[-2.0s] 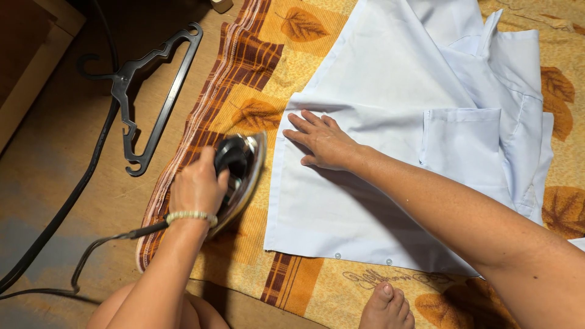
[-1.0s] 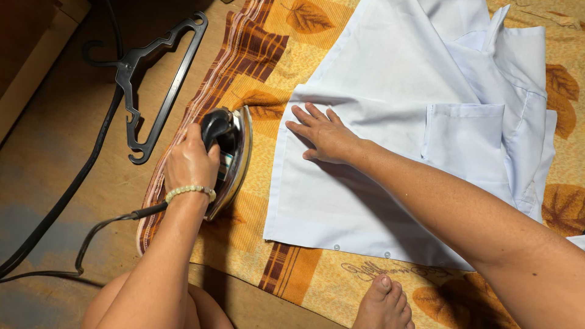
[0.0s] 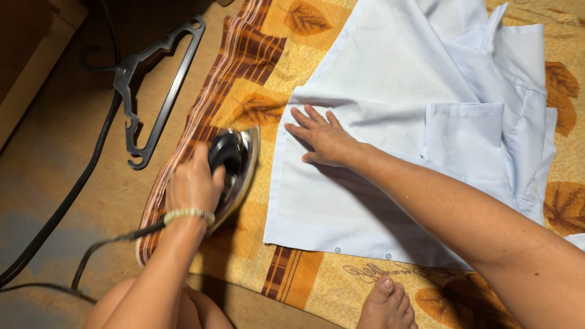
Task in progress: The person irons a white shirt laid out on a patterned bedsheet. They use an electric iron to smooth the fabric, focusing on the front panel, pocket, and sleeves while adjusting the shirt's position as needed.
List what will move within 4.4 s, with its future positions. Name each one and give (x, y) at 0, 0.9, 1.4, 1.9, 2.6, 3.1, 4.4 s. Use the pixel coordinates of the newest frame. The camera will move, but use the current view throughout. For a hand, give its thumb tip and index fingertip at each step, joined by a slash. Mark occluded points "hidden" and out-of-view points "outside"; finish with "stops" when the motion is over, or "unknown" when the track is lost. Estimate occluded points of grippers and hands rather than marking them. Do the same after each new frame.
black and chrome electric iron: (229, 177) (230, 174) (232, 181) (226, 177) (274, 203) (322, 212) (298, 191)
left hand: (220, 167)/(204, 157) (224, 164)/(209, 158) (225, 171)/(209, 159) (218, 168)/(204, 159) (275, 212)/(272, 196) (324, 219)/(327, 209) (299, 198)/(303, 184)
right hand: (305, 162)/(286, 125) (311, 162)/(291, 128) (311, 162)/(292, 128) (314, 168)/(301, 138) (401, 191)/(400, 171) (400, 193)/(407, 165) (420, 188)/(416, 167)

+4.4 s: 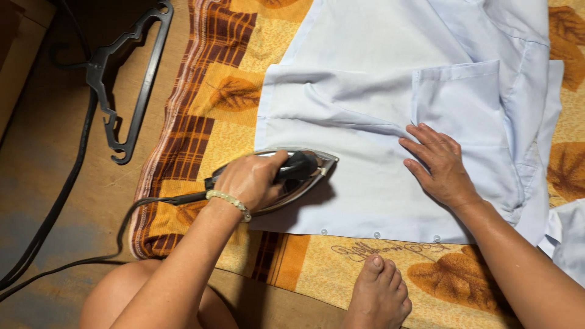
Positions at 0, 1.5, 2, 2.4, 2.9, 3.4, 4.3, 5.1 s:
black and chrome electric iron: (274, 179) (315, 187) (307, 188) (296, 180) (300, 176) (302, 192) (320, 171) (333, 165)
left hand: (276, 185)/(278, 171) (328, 192)/(335, 175) (326, 192)/(325, 172) (306, 184)/(311, 164) (318, 182)/(315, 167) (295, 194)/(292, 165) (66, 250)/(58, 252) (279, 225)/(273, 232)
right hand: (404, 163)/(399, 142) (411, 154)/(400, 141) (342, 174)/(325, 157) (328, 180)/(312, 158) (330, 193)/(311, 148) (332, 195)/(317, 167) (331, 186)/(326, 160) (347, 179)/(342, 152)

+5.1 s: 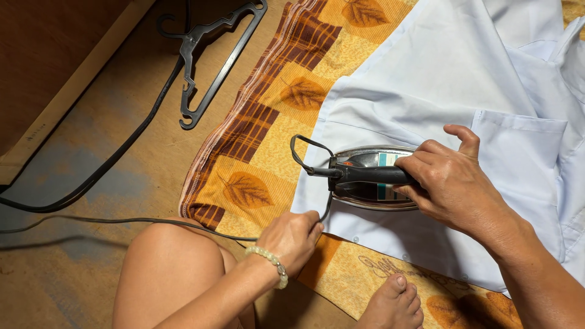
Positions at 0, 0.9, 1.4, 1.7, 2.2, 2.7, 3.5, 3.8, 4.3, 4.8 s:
black and chrome electric iron: (384, 177) (362, 171) (341, 181) (357, 190) (362, 209) (343, 180) (312, 143) (343, 154) (438, 179) (320, 173)
left hand: (317, 221)/(308, 227) (217, 134)/(209, 87) (351, 197)/(358, 156) (382, 210)/(374, 193) (399, 243)/(404, 234) (394, 215)/(396, 206) (312, 138)/(322, 120) (348, 155)/(359, 138) (450, 187)/(471, 175) (324, 170)/(331, 151)
right hand: (395, 193)/(397, 167) (379, 184)/(373, 166) (361, 197)/(365, 171) (472, 194)/(487, 169) (507, 195)/(519, 172) (519, 192)/(530, 170) (535, 191)/(539, 170) (529, 188)/(539, 169) (546, 187)/(547, 174) (438, 215)/(454, 184)

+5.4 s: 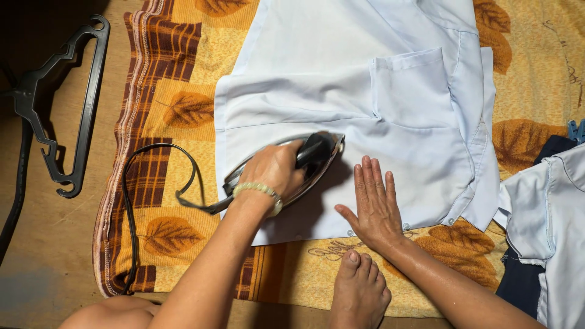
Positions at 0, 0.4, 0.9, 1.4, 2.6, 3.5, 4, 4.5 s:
black and chrome electric iron: (288, 172) (232, 215) (355, 192) (353, 185) (342, 176) (363, 178) (349, 174) (389, 166)
left hand: (296, 173)/(300, 152) (228, 232)/(242, 205) (361, 203)/(374, 185) (355, 196)/(367, 182) (349, 184)/(352, 172) (373, 187)/(382, 163) (360, 178)/(365, 163) (401, 175)/(411, 161)
right hand: (339, 205)/(360, 164) (402, 164)/(424, 131) (478, 158)/(523, 146) (530, 171)/(533, 175) (484, 159)/(480, 141) (521, 118)/(524, 127) (491, 123)/(503, 133) (529, 138)/(543, 139)

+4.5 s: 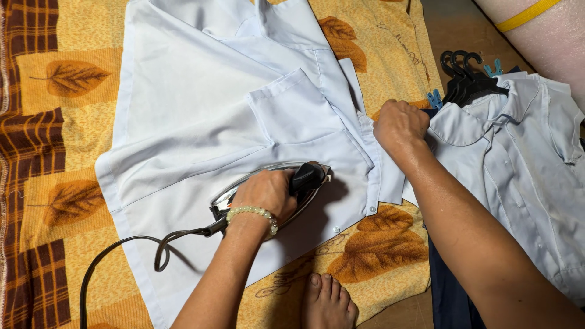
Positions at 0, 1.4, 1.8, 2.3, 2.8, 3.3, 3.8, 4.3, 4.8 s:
black and chrome electric iron: (274, 195) (312, 182) (268, 206) (327, 174) (236, 185) (328, 183) (302, 190) (315, 181) (325, 187)
white short-sleeved shirt: (256, 142) (270, 140) (274, 137) (281, 140) (271, 136) (267, 139) (262, 139) (261, 139) (266, 138)
left hand: (285, 200)/(293, 182) (332, 185)/(331, 168) (296, 207)/(291, 190) (348, 163)/(351, 161) (253, 182)/(249, 165) (352, 188)/(348, 174) (315, 202)/(311, 196) (331, 192)/(333, 189) (339, 198)/(338, 193)
right hand: (380, 126)/(389, 123) (364, 105)/(382, 100) (393, 92)/(418, 98) (396, 115)/(397, 111) (389, 155)/(391, 155) (389, 155)/(396, 161) (385, 157)/(394, 162) (387, 159)/(394, 163) (390, 158)/(398, 168)

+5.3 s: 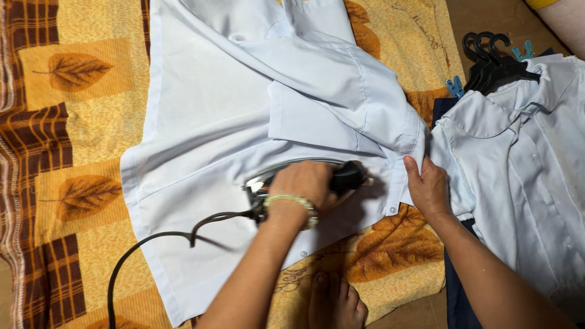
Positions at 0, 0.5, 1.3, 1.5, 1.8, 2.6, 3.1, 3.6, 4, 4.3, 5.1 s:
black and chrome electric iron: (309, 187) (284, 192) (234, 200) (300, 177) (250, 196) (156, 300) (204, 253) (234, 222) (280, 222) (203, 217) (311, 172)
white short-sleeved shirt: (274, 137) (278, 139) (261, 141) (266, 146) (261, 145) (261, 145) (261, 145) (261, 145) (261, 145) (266, 140) (259, 142)
left hand: (330, 195)/(327, 182) (304, 196)/(301, 174) (248, 200)/(248, 182) (320, 177)/(315, 165) (265, 197)/(269, 172) (145, 326)/(151, 324) (201, 274)/(221, 256) (242, 236)/(247, 232) (295, 241)/(290, 228) (213, 219)/(219, 191) (331, 170)/(330, 160)
right hand: (404, 157)/(409, 165) (408, 161)/(412, 162) (371, 157)/(373, 138) (376, 153)/(368, 142) (354, 166)/(348, 158) (323, 218)/(311, 179) (347, 205)/(340, 171) (363, 188)/(355, 169) (376, 139)/(380, 125) (372, 118)/(394, 109) (387, 86)/(396, 68)

